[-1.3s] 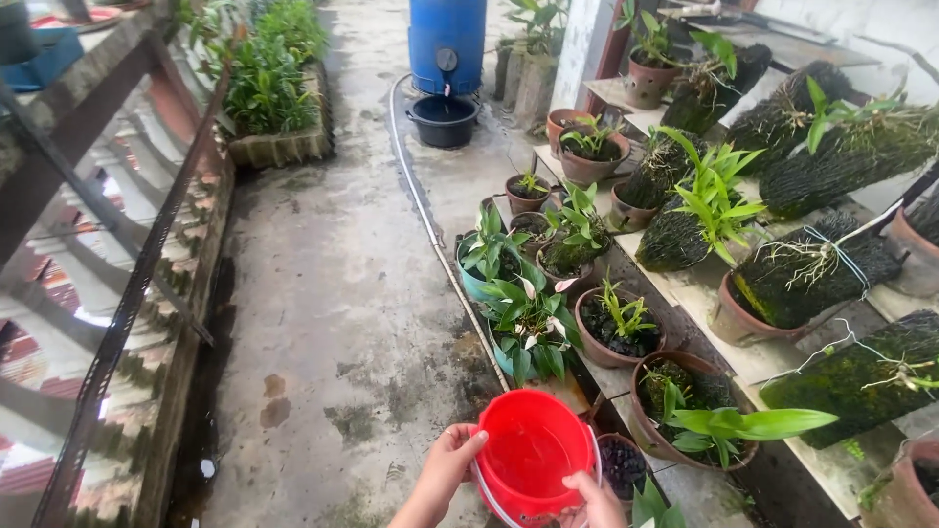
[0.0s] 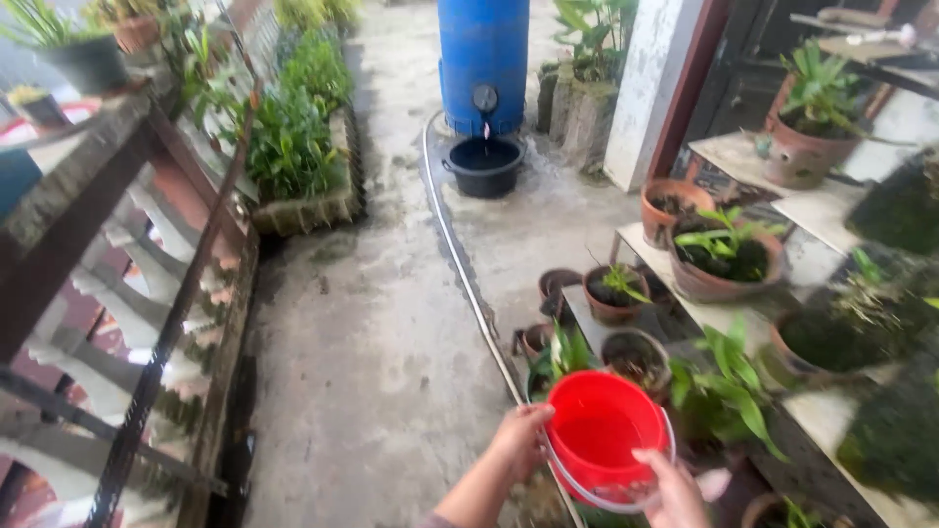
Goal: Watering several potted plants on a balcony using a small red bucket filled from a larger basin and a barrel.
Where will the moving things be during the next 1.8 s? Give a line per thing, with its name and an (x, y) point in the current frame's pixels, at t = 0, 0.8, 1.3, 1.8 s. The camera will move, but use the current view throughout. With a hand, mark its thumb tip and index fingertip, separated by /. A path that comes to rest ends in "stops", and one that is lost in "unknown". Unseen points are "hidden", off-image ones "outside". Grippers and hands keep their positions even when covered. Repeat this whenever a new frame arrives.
small red bucket: (606, 439) (590, 328) (617, 260) (643, 277)
left hand: (550, 406)/(551, 407) (545, 295)/(545, 295) (587, 263)/(581, 266) (608, 246)/(607, 256)
right hand: (640, 453)/(643, 437) (615, 340)/(619, 340) unknown

